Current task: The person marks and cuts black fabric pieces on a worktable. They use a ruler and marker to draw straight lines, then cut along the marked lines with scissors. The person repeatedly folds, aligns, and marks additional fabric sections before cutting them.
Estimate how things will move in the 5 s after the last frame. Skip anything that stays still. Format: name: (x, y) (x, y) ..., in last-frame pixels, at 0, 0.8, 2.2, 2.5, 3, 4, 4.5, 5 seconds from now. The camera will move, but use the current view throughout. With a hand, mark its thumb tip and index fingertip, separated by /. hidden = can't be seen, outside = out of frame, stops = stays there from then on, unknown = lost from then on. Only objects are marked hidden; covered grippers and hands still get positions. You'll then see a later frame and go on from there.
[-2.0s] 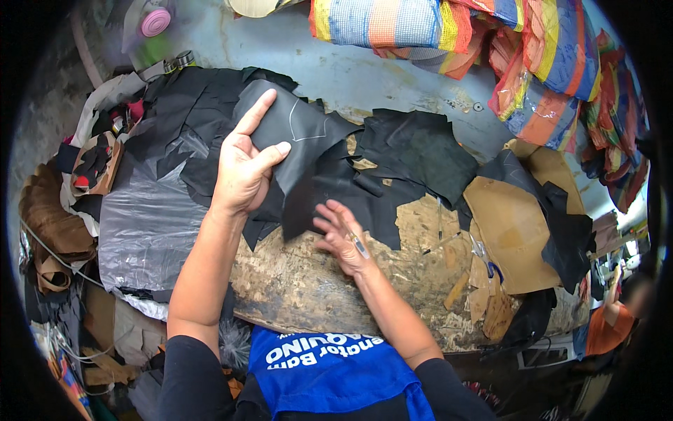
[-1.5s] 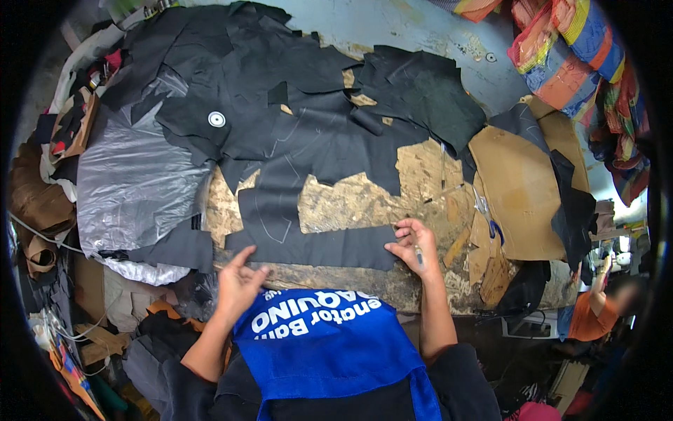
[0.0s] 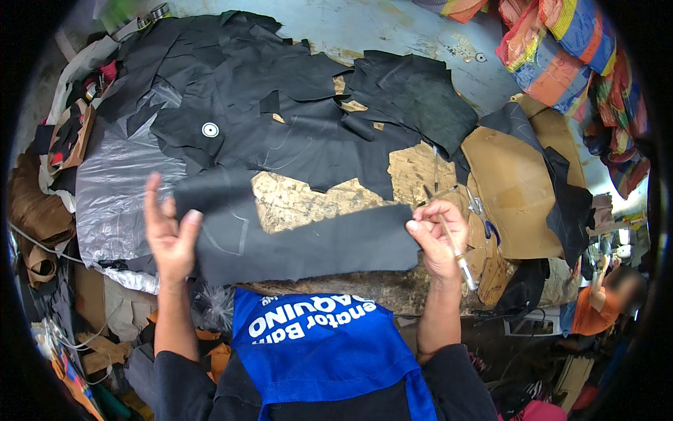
black leather piece with a curved outline: (237, 232) (267, 240) (265, 227) (275, 220) (278, 228) (286, 248) (303, 229) (551, 138)
blue-handled scissors: (485, 222) (485, 222) (475, 194) (421, 259) (356, 297) (411, 269) (438, 259) (438, 259)
gold-barrelled marking pen with a clear cap: (455, 249) (403, 197) stops
left hand: (195, 214)/(152, 173) (261, 277)/(254, 268) (299, 263)/(299, 259) (305, 250)/(307, 243) (315, 267)/(317, 260) (272, 243)/(234, 221) (294, 247)/(289, 174) (326, 236)/(309, 209)
right hand: (410, 226)/(426, 210) (491, 236)/(497, 236) (485, 185)/(472, 197) (437, 281)/(417, 270) (368, 338)/(356, 321) (400, 280)/(418, 282) (348, 275)/(344, 214) (585, 150)/(578, 150)

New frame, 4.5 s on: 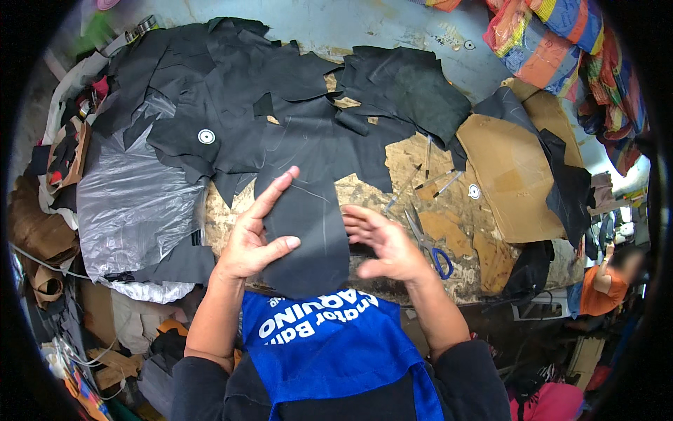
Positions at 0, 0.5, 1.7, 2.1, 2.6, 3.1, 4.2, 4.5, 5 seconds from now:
black leather piece with a curved outline: (305, 226) (545, 120) (506, 109) stops
large notched black leather piece with traced outlines: (331, 153) (331, 153) (282, 180) (264, 185) (298, 218) (292, 213) stops
silver-white marking pen: (448, 184) (448, 184) (448, 184) (448, 184) (448, 184) (486, 198) (528, 257) (465, 230) (342, 196)
cardboard ruler strip: (452, 231) (452, 231) (452, 231) (452, 231) (452, 231) (452, 231) (452, 231) (448, 226) (322, 198)
left hand: (297, 245)/(287, 174) (329, 233)/(310, 208) (229, 189)/(236, 160) (174, 199)/(184, 144) (277, 224)/(267, 192) (334, 282)/(331, 242) (337, 269)/(335, 236) (344, 273)/(342, 240) (341, 302)/(337, 273)
right hand: (352, 269)/(344, 209) (580, 130)/(573, 130) (357, 167)/(354, 166) (392, 183)/(378, 171) (435, 206)/(437, 209) (470, 213)/(472, 216) (508, 265)/(524, 263) (454, 246)/(463, 245) (346, 218)/(346, 212)

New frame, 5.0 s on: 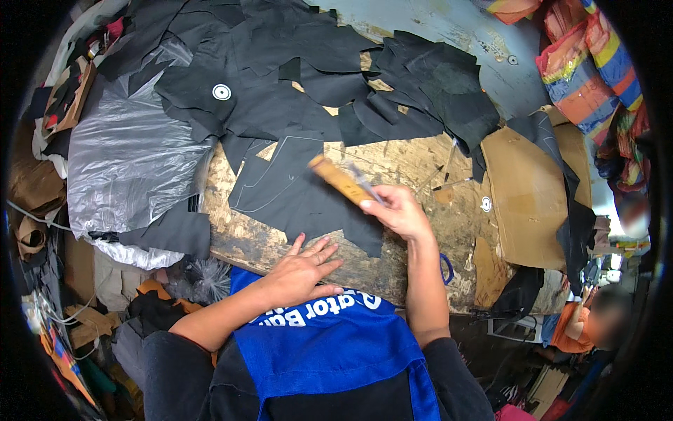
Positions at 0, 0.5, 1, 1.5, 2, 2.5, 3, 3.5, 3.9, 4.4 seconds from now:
gold-barrelled marking pen with a clear cap: (420, 187) (420, 187) (420, 187) (420, 187) (420, 187) (420, 187) (420, 187) (397, 178) (328, 175) (294, 194)
silver-white marking pen: (364, 184) (302, 156) (375, 145) (295, 193) (298, 174) (486, 218) (492, 239) stops
cardboard ruler strip: (343, 182) (297, 197) (291, 195) stops
left hand: (340, 294)/(338, 261) (343, 256)/(328, 210) unknown
right hand: (360, 206)/(359, 200) (319, 187)/(319, 164) (367, 136)/(356, 150) (282, 210)/(286, 210) (290, 195)/(290, 179) (469, 219)/(476, 217) (431, 187)/(426, 180) (426, 174)/(423, 171) (296, 194)/(296, 185) (279, 216)/(285, 214)

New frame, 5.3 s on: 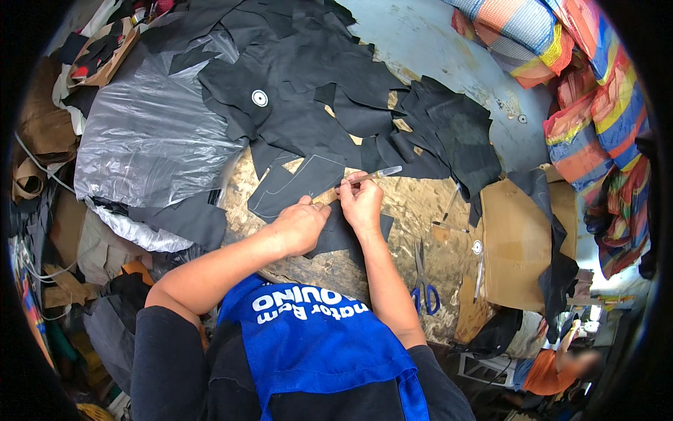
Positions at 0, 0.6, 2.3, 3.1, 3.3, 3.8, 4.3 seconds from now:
gold-barrelled marking pen with a clear cap: (368, 177) (366, 199) (352, 233) (391, 250) (380, 259) stops
cardboard ruler strip: (318, 201) (318, 201) (310, 220) (352, 227) (343, 241) stops
left hand: (315, 227)/(323, 210) (313, 202)/(322, 180) (289, 234)/(288, 216) (347, 312)/(357, 297) (349, 311)/(360, 287) unknown
right hand: (341, 179)/(343, 180) (341, 199)/(346, 196) (340, 227)/(343, 211) (381, 239)/(382, 227) (372, 248)/(371, 238) (369, 246)/(369, 236) (369, 246)/(374, 234)

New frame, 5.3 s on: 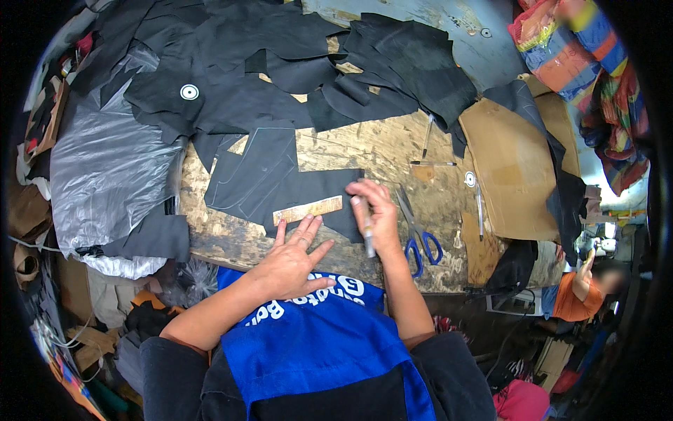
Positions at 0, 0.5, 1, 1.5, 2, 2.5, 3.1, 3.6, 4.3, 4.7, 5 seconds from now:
gold-barrelled marking pen with a clear cap: (365, 221) (315, 209) (307, 210) (335, 204) (382, 195) (363, 217) (374, 222) (340, 221) (297, 193) (374, 212) (393, 199)
cardboard ruler strip: (308, 210) (308, 210) (308, 210) (308, 210) (308, 210) (308, 210) (312, 209) (233, 174) (221, 176) (297, 216) (328, 189)
left hand: (331, 284)/(329, 241) (330, 286)/(323, 247) (332, 284)/(327, 242) (333, 282)/(325, 232) (328, 262)/(327, 216) (334, 192)/(329, 196) (301, 215)/(297, 190) (231, 197)/(221, 203) (223, 199)/(215, 201) (275, 233)/(285, 220) (325, 250)/(331, 223)
right hand: (353, 195)/(353, 183) (286, 222)/(288, 218) (281, 220)/(285, 222) (308, 204)/(312, 203) (354, 190)/(354, 194) (341, 212)/(345, 211) (321, 223)/(320, 222) (307, 219)/(309, 216) (265, 199)/(267, 196) (341, 202)/(344, 188) (358, 186)/(369, 176)

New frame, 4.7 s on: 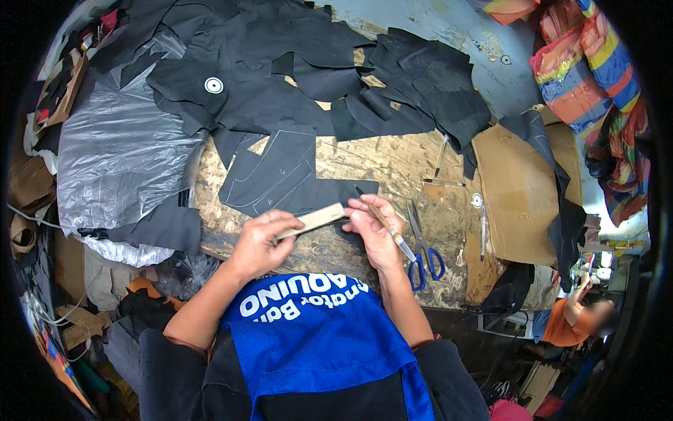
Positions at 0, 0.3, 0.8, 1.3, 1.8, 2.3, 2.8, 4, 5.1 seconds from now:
gold-barrelled marking pen with a clear cap: (386, 224) (404, 214) (399, 196) (338, 182) (395, 178) (400, 194) (345, 199) (374, 196) (399, 221)
cardboard ruler strip: (311, 221) (343, 197) (338, 193) (338, 193) (338, 193) (338, 193) (338, 193) (320, 240) (296, 259)
left hand: (288, 236)/(299, 224) (334, 257)/(343, 231) (353, 263)/(352, 216) (354, 266)/(354, 217) (352, 264)/(354, 215) (363, 216)/(350, 200) (368, 159)/(349, 184) (322, 260)/(338, 241) (296, 265)/(302, 259)
right hand: (355, 212)/(359, 198) (371, 198)/(383, 189) (362, 180)/(358, 171) (311, 187)/(312, 187) (365, 178)/(366, 182) (380, 184)/(379, 190) (317, 197)/(318, 197) (342, 192)/(342, 191) (400, 191)/(398, 185)

